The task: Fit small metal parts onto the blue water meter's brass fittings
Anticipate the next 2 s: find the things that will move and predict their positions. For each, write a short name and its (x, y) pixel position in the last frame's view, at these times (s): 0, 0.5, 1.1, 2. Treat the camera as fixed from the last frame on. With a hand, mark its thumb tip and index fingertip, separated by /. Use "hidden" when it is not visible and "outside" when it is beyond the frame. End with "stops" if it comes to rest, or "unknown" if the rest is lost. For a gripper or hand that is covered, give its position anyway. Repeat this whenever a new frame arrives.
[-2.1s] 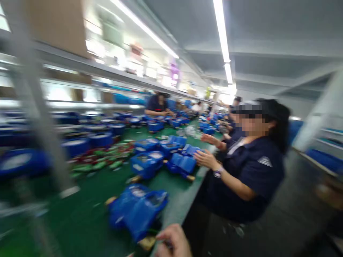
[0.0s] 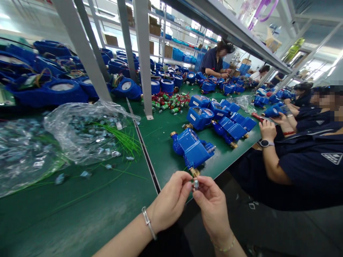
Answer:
small blue-grey seal with green wire: (196, 184) (194, 184) (193, 182) (188, 179)
left hand: (189, 185)/(192, 183) (187, 185)/(188, 180) (191, 181)/(192, 180) (188, 177)/(190, 179)
right hand: (195, 193)/(199, 179) (193, 192)/(200, 176) (195, 189)/(198, 179) (190, 183)/(185, 191)

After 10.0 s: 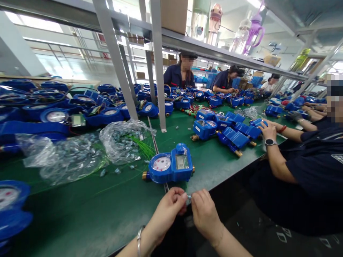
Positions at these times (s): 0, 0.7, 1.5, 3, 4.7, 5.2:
small blue-grey seal with green wire: (189, 199) (188, 194) (187, 193) (186, 189) hidden hidden
left hand: (189, 193)/(187, 195) (188, 187)/(188, 199) stops
right hand: (191, 200)/(189, 204) (190, 197)/(187, 200) (190, 190)/(187, 199) (191, 187)/(192, 196) unknown

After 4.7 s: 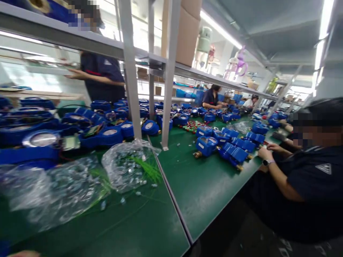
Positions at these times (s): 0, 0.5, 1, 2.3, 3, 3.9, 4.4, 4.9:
blue water meter with brass fittings: (206, 146) (205, 145) (208, 175) (206, 184) (206, 184) (194, 192) (189, 190) (188, 190)

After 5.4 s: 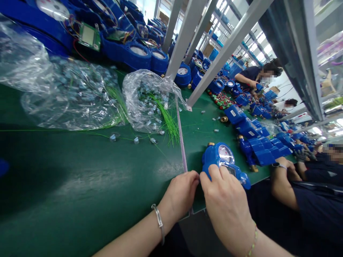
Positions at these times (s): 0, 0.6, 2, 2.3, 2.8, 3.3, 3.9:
blue water meter with brass fittings: (223, 164) (235, 171) (243, 168) stops
small blue-grey seal with green wire: hidden (210, 212) (252, 217) (253, 219) (249, 219) (245, 219) (247, 214)
left hand: (197, 180)/(202, 185) (208, 210)/(208, 224) (241, 208)/(240, 214) (242, 211)/(241, 218) (241, 214)/(240, 222) (243, 218)/(242, 224) (253, 213)/(245, 215)
right hand: (208, 185)/(203, 179) (242, 192)/(238, 182) (264, 223)/(252, 209) (270, 229)/(254, 209) (257, 230)/(252, 215) (247, 229)/(251, 213) (249, 234)/(254, 206)

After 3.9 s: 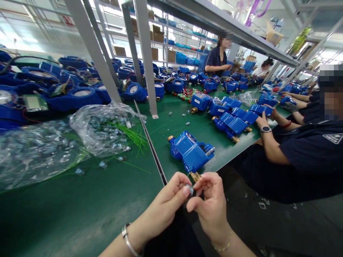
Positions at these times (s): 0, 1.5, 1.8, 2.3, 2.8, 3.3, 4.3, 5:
small blue-grey seal with green wire: (191, 190) (189, 188) (190, 187) (191, 182) (192, 180) (191, 178) (190, 176) (190, 171)
left hand: (191, 188)/(191, 192) (187, 185)/(192, 185) (189, 182)/(193, 185) (189, 179)/(193, 184) (192, 177)/(196, 185) (191, 177)/(194, 178) (192, 174)/(186, 185) (196, 165)/(187, 176)
right hand: (189, 206)/(202, 180) (189, 193)/(187, 192) (192, 190)/(185, 193) (191, 190)/(188, 187) (192, 188)/(188, 183) (193, 180)/(187, 182) (192, 179)/(187, 187) (190, 178)/(187, 178)

